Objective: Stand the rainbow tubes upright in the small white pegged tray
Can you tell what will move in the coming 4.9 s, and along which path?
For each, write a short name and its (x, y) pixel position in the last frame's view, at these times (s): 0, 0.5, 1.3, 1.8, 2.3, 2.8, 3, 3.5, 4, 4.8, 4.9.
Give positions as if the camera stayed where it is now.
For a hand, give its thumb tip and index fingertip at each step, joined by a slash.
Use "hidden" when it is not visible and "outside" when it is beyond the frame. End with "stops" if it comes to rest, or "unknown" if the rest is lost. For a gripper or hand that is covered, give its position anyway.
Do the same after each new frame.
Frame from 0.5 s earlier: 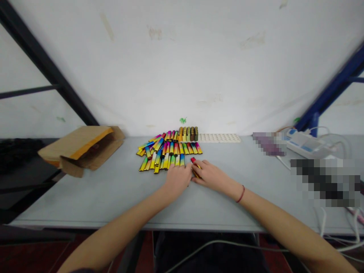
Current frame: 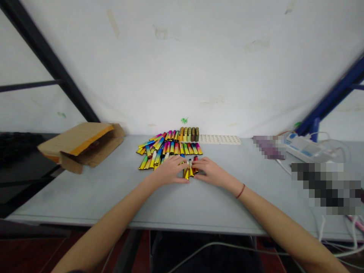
small white pegged tray: (230, 140) (230, 140) (230, 140) (230, 140) (230, 140) (229, 139) (231, 142) (235, 151) (234, 160) (220, 160) (220, 161)
red-topped rainbow tube: (195, 163) (194, 162) (197, 161) (197, 161) (197, 161) (197, 161) (197, 161) (197, 161) (204, 164) (195, 147) (196, 152)
silver-gold rainbow tube: (191, 169) (190, 163) stops
teal-topped rainbow tube: (187, 173) (186, 164) stops
left hand: (188, 182)/(188, 169) (188, 172)/(187, 163) (226, 208)/(229, 196) (226, 201)/(231, 193) (226, 200)/(231, 193) (227, 202)/(232, 194) (227, 201)/(232, 194) (218, 179)/(215, 179) (204, 167)/(201, 167) (198, 137)/(198, 143) (196, 136)/(197, 146)
right hand: (194, 176)/(188, 170) (194, 172)/(190, 166) (212, 164)/(209, 159) (212, 164)/(208, 159) (211, 164)/(207, 159) (228, 147)/(228, 140) (232, 149)/(233, 147) (234, 157)/(236, 149) (237, 171)/(236, 154) (226, 169)/(222, 156) (226, 169)/(223, 156)

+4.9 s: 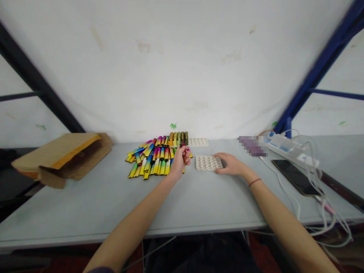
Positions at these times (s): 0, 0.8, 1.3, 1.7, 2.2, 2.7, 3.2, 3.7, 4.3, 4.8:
red-topped rainbow tube: (185, 155) (180, 157) (193, 152) (217, 151) stops
left hand: (184, 141)/(186, 150) (177, 145)/(182, 158) (192, 142)/(195, 151) (216, 149)/(218, 149) (217, 152)/(215, 150) (192, 153)/(191, 153) (192, 152)/(192, 152) (195, 152)/(192, 150) (189, 148)/(190, 161) (185, 150)/(187, 161)

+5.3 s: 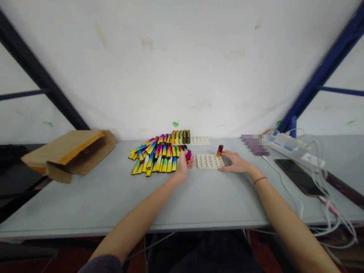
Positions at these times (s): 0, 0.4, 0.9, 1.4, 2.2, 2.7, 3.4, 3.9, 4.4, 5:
magenta-topped rainbow tube: (188, 156) (190, 157) (198, 154) (214, 153) (218, 153) stops
blue-topped rainbow tube: (185, 149) (185, 149) (185, 149) (185, 149) (190, 150) (193, 151) (192, 154) (188, 154) (193, 154) (217, 155)
left hand: (188, 148)/(189, 158) (189, 146)/(192, 157) (203, 156)/(202, 154) (215, 156)/(215, 154) (199, 150)/(199, 151) (192, 153)/(192, 151) (192, 144)/(193, 157) (186, 145)/(188, 157) (193, 145)/(195, 154) (218, 158)/(219, 154)
right hand: (219, 170)/(216, 155) (219, 170)/(216, 155) (214, 172)/(213, 157) (212, 173)/(211, 158) (213, 172)/(213, 158) (218, 168)/(218, 156) (216, 169)/(216, 156) stops

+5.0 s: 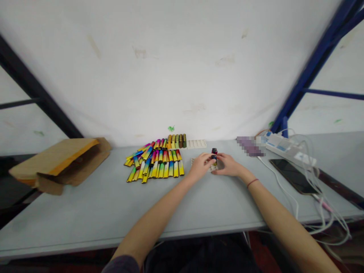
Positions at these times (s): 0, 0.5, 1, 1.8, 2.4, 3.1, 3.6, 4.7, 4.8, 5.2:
silver-gold rainbow tube: (181, 168) (181, 168) (184, 162) (188, 152) (189, 157) (189, 158) (189, 159) (208, 162) stops
left hand: (214, 161)/(216, 157) (214, 161)/(215, 155) (194, 158)/(196, 154) (191, 151)/(189, 153) (183, 143)/(190, 158) (185, 151)/(189, 160) (187, 149)/(192, 160) (210, 164)/(211, 160) stops

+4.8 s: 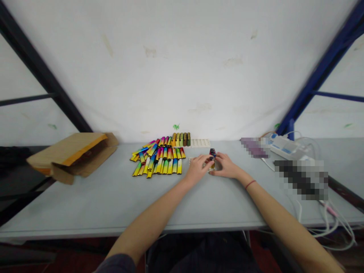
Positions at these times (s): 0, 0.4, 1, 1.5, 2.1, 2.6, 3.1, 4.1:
red-topped rainbow tube: (183, 152) (183, 152) (183, 153) (188, 152) (192, 148) (195, 154) (195, 155) (191, 155)
left hand: (212, 163)/(214, 159) (212, 163)/(214, 158) (182, 151)/(182, 153) (190, 153)/(189, 154) (192, 149)/(194, 147) (200, 149)/(197, 149) (193, 142)/(197, 155) (188, 146)/(191, 155)

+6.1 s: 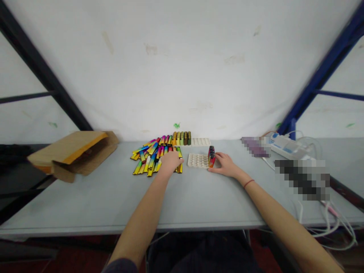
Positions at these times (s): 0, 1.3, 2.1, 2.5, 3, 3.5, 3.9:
gold-topped rainbow tube: (179, 152) (185, 149) (185, 150) (185, 151) (199, 151) (202, 155) (206, 155)
left hand: (183, 161)/(180, 161) (183, 139)/(187, 150) (180, 141)/(185, 152) (181, 141)/(185, 151) (201, 151)/(202, 149) (204, 155)/(206, 152) (204, 155)/(206, 150)

